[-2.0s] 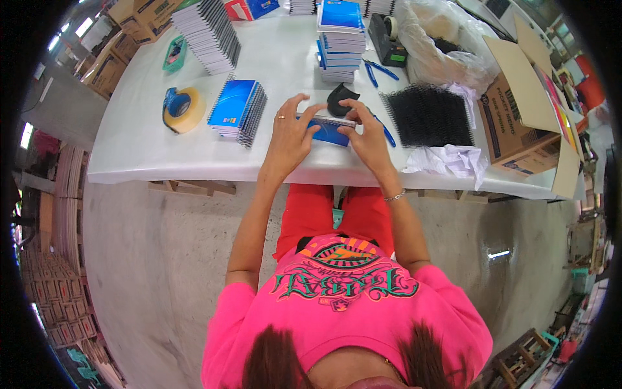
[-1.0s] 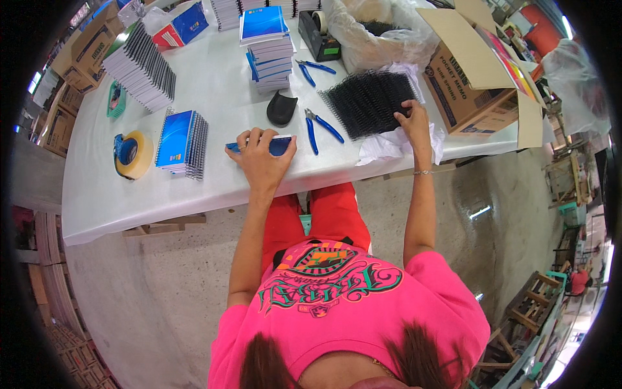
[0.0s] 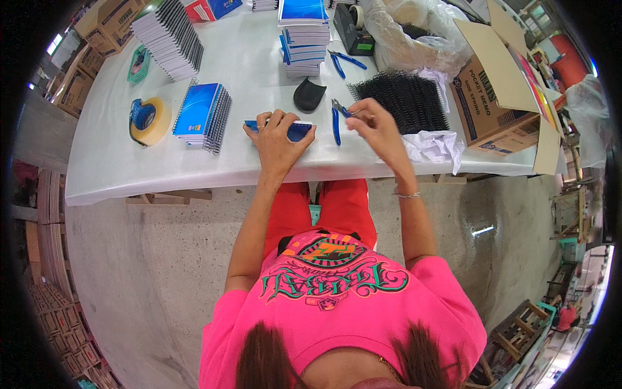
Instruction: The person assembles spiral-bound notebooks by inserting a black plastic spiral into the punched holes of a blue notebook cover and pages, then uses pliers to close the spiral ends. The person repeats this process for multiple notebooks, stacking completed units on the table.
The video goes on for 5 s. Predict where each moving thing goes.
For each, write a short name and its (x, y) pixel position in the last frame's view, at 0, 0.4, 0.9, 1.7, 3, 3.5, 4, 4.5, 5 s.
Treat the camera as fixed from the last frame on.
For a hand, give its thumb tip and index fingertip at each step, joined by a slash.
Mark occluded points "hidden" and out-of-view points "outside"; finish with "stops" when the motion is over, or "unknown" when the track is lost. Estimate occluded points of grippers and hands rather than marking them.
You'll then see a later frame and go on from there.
blue pocket notebook: (280, 129) (284, 128) (282, 127) (281, 130) (265, 135) (274, 134) (275, 135) (279, 134) (283, 133)
black plastic spiral coil: (358, 113) (329, 120) (329, 125) (321, 123) (322, 138) (322, 141) (318, 148) (315, 143) (301, 125)
black curved rubber pad: (309, 95) (309, 95) (309, 95) (309, 95) (309, 101) (303, 101) (307, 127) (308, 117) (298, 109)
left hand: (311, 130)/(296, 124) (313, 131)/(298, 124) (313, 131)/(297, 124) (302, 126)/(298, 115) (268, 133)/(244, 121) (282, 137)/(254, 117) (288, 141)/(260, 112) (292, 142)/(249, 102) (286, 139)/(259, 113)
right hand: (351, 119)/(350, 109) (322, 125)/(323, 116) (320, 130)/(321, 118) (312, 122)/(317, 118) (311, 134)/(307, 112) (313, 100)/(310, 105) (315, 129)/(321, 127) (311, 123)/(318, 123) (302, 122)/(312, 124)

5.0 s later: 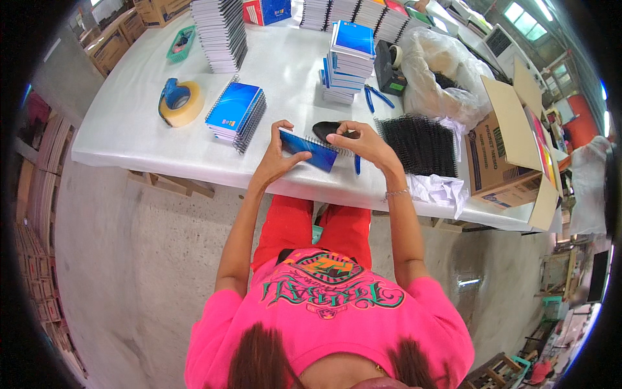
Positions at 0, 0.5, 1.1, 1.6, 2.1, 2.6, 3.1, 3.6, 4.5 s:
blue pocket notebook: (308, 150) (311, 153) (313, 154) (316, 153) (312, 155) (307, 143) (305, 143) (310, 139) (233, 77)
black plastic spiral coil: (326, 147) (338, 165) (329, 162) (326, 153) (320, 155) (314, 134) (314, 132) (314, 131) (242, 62)
black curved rubber pad: (329, 131) (336, 137) (327, 146) (327, 141) (316, 134) (349, 117) stops
blue-handled pliers: (358, 161) (358, 161) (358, 161) (358, 161) (358, 161) (362, 148) (316, 155) (291, 165) (359, 144)
left hand: (309, 157)/(290, 125) (301, 147)/(299, 135) (301, 145)/(301, 137) (301, 146)/(305, 131) (301, 146)/(305, 126) (292, 141)/(288, 130) (289, 141)/(289, 131) (284, 145)/(288, 132) (208, 60)/(220, 43)
right hand: (331, 144)/(338, 148) (337, 143)/(339, 149) (331, 142)/(335, 150) (331, 143)/(335, 149) (321, 138)/(326, 141) (354, 156)/(370, 138) (314, 169)/(324, 138) (290, 179)/(294, 151) (356, 151)/(364, 134)

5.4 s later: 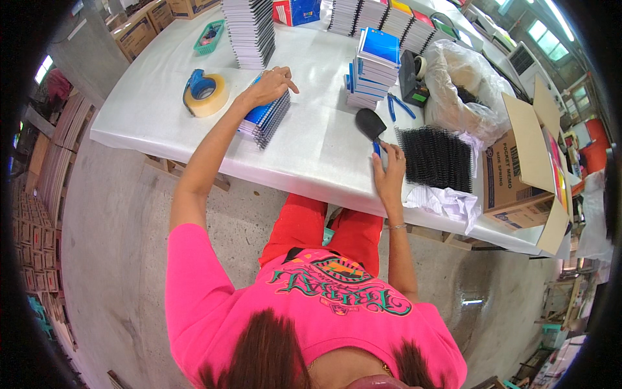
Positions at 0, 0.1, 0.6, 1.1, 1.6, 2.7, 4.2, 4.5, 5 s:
blue pocket notebook: (380, 46) (380, 46) (383, 45) (389, 54) (342, 149) (338, 151) (340, 150) (343, 150) (333, 152)
black plastic spiral coil: (253, 80) (252, 82) (245, 92) stops
black plastic spiral coil: hidden hidden hidden hidden hidden (481, 161) (375, 157) (375, 153) (380, 164)
left hand: (283, 85)/(294, 90) (284, 86)/(295, 91) (295, 79)/(313, 73) (339, 76)/(359, 50) (332, 150)/(348, 137) (360, 161)/(345, 146) (358, 157)/(349, 144) (350, 147)/(342, 129) (336, 156)/(323, 137)
right hand: (377, 155)/(385, 144) (384, 150)/(390, 140) (387, 50)/(407, 54) (398, 79)/(423, 47) (377, 157)/(401, 129) (481, 175)/(482, 172) (374, 157)/(374, 154) (369, 152)/(372, 151) (372, 128)/(383, 123)

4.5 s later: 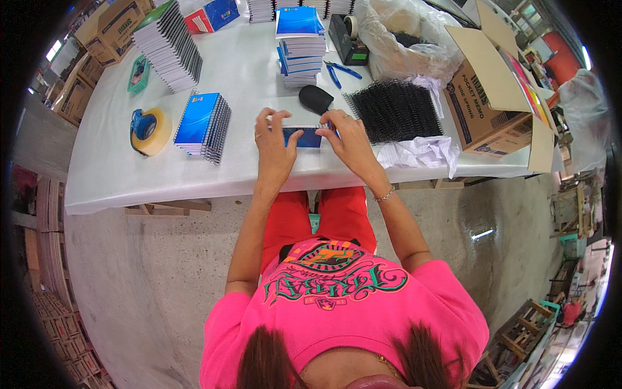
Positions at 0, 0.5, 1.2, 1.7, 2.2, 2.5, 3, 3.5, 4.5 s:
blue pocket notebook: (294, 136) (287, 141) (271, 145) (271, 146) (273, 145) (274, 147) (274, 146) (284, 147) (284, 149)
black plastic spiral coil: (328, 127) (338, 136) (319, 151) (320, 153) (315, 149) (318, 155) (313, 150) (312, 153) (296, 148)
black curved rubber pad: (315, 99) (314, 98) (297, 122) (311, 123) (303, 122) (298, 135) (286, 141) (302, 140) (272, 134)
left hand: (301, 131)/(287, 116) (291, 143)/(272, 130) (275, 150)/(254, 131) (275, 150)/(253, 131) (277, 150)/(255, 127) (282, 152)/(253, 121) (284, 153)/(246, 114) (296, 154)/(253, 113) (292, 157)/(259, 118)
right hand: (322, 128)/(325, 127) (320, 102)/(330, 93) (308, 140)/(288, 112) (315, 126)/(295, 116) (304, 130)/(305, 121) (309, 135)/(306, 132) (304, 142)/(305, 137) (322, 139)/(322, 131) (291, 142)/(294, 136)

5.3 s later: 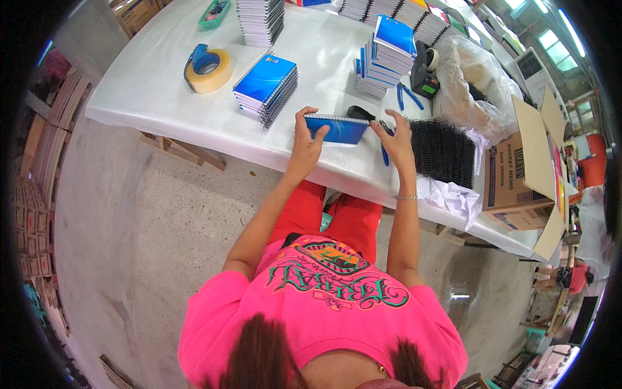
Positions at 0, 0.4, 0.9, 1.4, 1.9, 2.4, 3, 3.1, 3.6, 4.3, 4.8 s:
blue pocket notebook: (336, 129) (338, 132) (338, 132) (340, 133) (336, 131) (270, 61) (265, 76) stops
blue pocket notebook: (396, 34) (396, 34) (396, 34) (396, 34) (396, 34) (396, 34) (396, 34) (396, 34) (395, 35) (348, 124) (337, 134)
black plastic spiral coil: (341, 119) (347, 127) (346, 127) (346, 125) (341, 118) (256, 43) (252, 63) stops
blue-handled pliers: (386, 149) (401, 141) (323, 151) (315, 152) (375, 157) (393, 134) stops
left hand: (328, 129)/(313, 110) (323, 124)/(322, 121) (323, 128)/(325, 121) (315, 132)/(324, 121) (318, 129)/(319, 119) (247, 58)/(244, 54) (242, 74)/(238, 75) (243, 75)/(239, 76) (236, 76)/(231, 72) (340, 115)/(359, 95) (333, 131)/(343, 126)
right hand: (367, 127)/(386, 113) (389, 149)/(410, 136) (319, 165)/(335, 136) (310, 167)/(322, 142) (369, 155)/(372, 135) (351, 133)/(360, 114) (400, 101)/(413, 91) (412, 87)/(423, 80) (403, 40)/(409, 48) (353, 124)/(351, 108) (464, 162)/(472, 161)

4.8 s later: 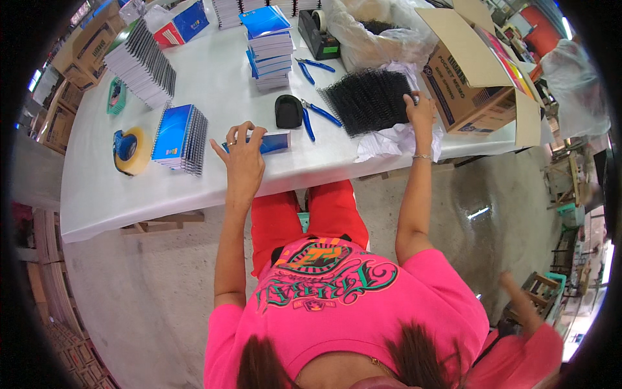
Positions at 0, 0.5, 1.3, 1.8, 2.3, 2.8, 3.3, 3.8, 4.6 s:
black plastic spiral coil: hidden hidden (407, 86) (345, 101) (314, 131) (315, 133) (303, 130) (307, 138) (304, 160)
black curved rubber pad: (288, 112) (288, 112) (288, 112) (288, 112) (288, 112) (288, 112) (288, 112) (288, 112) (284, 138)
left hand: (256, 143)/(262, 133) (296, 141)/(269, 135) (296, 139)/(275, 130) (296, 139)/(278, 132) (296, 141)/(277, 132) (296, 141)/(277, 132) (288, 141)/(269, 129) (275, 148)/(247, 137) (264, 154)/(231, 136)
right hand: (402, 97)/(410, 91) (399, 108)/(406, 102) (406, 90)/(406, 83) (336, 104)/(334, 89) (308, 135)/(302, 125) (306, 138)/(303, 128) (298, 132)/(301, 131) (296, 136)/(295, 131) (294, 142)/(285, 137)

